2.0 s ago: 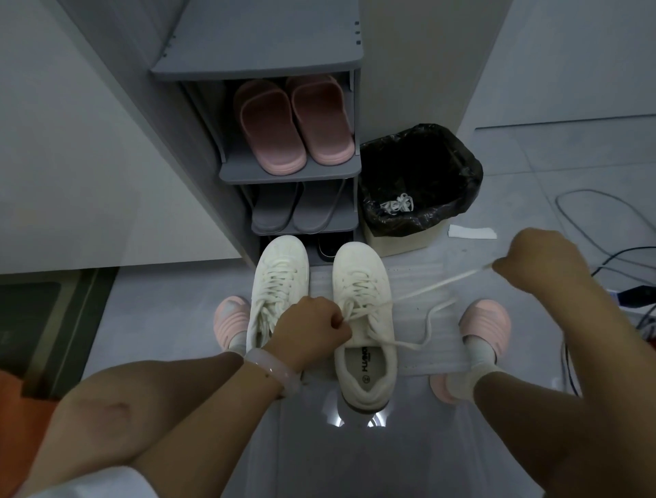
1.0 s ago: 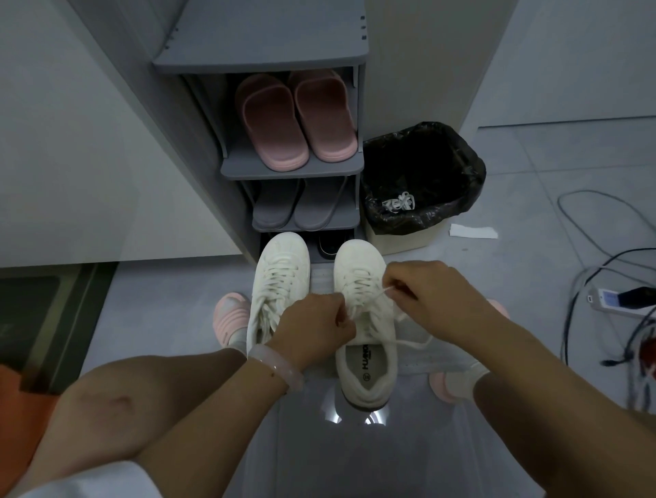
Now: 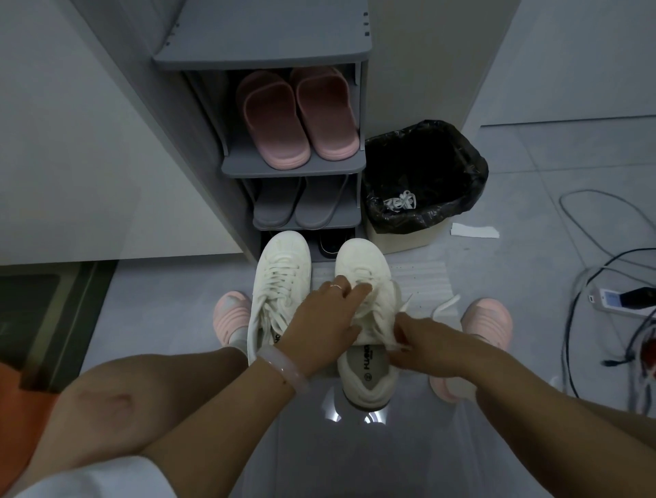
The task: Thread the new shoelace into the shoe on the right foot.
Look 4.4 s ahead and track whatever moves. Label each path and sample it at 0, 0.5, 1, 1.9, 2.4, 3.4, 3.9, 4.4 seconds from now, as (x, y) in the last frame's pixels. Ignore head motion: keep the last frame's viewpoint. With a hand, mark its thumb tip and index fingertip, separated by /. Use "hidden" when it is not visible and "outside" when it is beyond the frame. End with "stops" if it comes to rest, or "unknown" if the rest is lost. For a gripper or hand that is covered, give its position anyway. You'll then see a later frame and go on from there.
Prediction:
white shoelace: (376, 310) (389, 299) (367, 313) (368, 312) (369, 311) (367, 306) stops
left hand: (357, 319)/(368, 284) (391, 328)/(389, 324) (353, 294)/(357, 295) (341, 319)/(340, 307) (361, 296)/(357, 294) (351, 284)/(351, 286) (351, 286)/(352, 288) (352, 277)/(352, 283)
right hand: (380, 353)/(395, 340) (401, 273)/(397, 307) (388, 295)/(383, 292) (376, 312)/(374, 305) (371, 299)/(377, 302) (375, 293)/(376, 294) (372, 291)/(377, 296) (375, 285)/(380, 290)

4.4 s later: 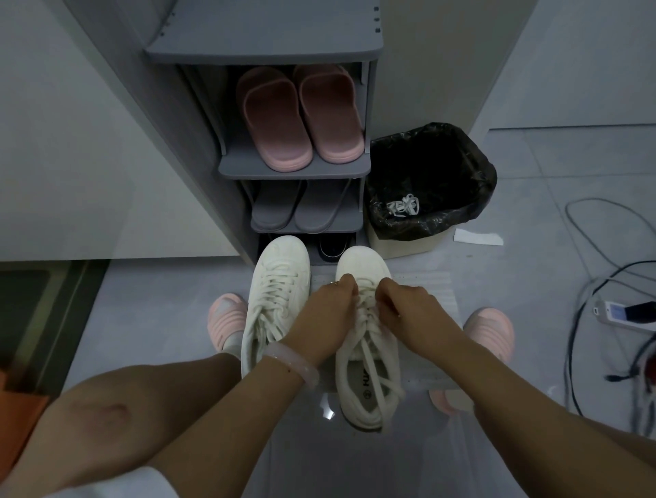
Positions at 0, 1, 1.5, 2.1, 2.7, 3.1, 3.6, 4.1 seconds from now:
left hand: (353, 289)/(354, 294) (348, 280)/(351, 283) (348, 279)/(346, 280) (365, 281)/(368, 278) (352, 275)/(360, 265) (370, 345)/(351, 308) (338, 331)/(335, 294) (362, 348)/(382, 304)
right hand: (377, 298)/(382, 303) (378, 291)/(379, 294) (378, 288)/(377, 288) (382, 292)/(381, 283) (380, 293)/(379, 281) (364, 348)/(370, 302) (393, 345)/(393, 320) (371, 355)/(389, 334)

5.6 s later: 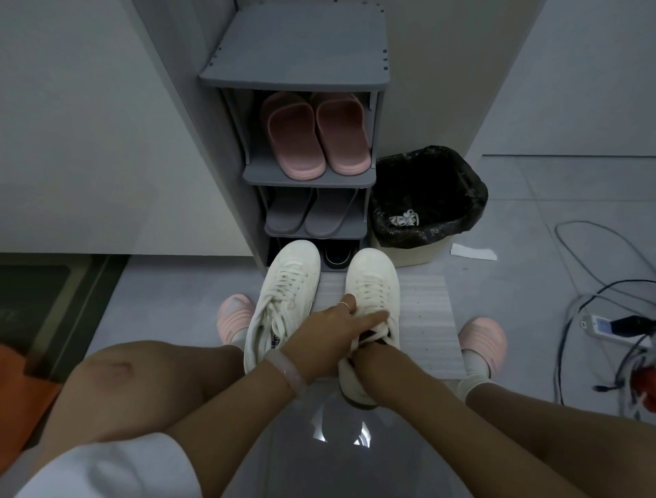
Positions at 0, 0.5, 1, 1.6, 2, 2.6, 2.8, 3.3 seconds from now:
white sneaker: (372, 323) (368, 326) (370, 321) (368, 314) (374, 315) (387, 242) outside outside
white sneaker: (282, 311) (282, 311) (289, 315) (314, 314) (304, 312) (311, 246) (288, 62) (285, 13)
white shoelace: (373, 308) (372, 308) (370, 306) (370, 298) (379, 295) (389, 207) outside outside
left hand: (355, 332)/(384, 304) (339, 317)/(346, 291) (311, 351)/(292, 349) (330, 329)/(327, 356) (323, 326)/(319, 334) (307, 209)/(322, 232) outside outside
right hand: (356, 360)/(355, 357) (350, 350)/(349, 345) (328, 369)/(347, 333) (344, 333)/(347, 343) (356, 324)/(347, 328) (366, 259)/(355, 257) (386, 34)/(376, 59) outside

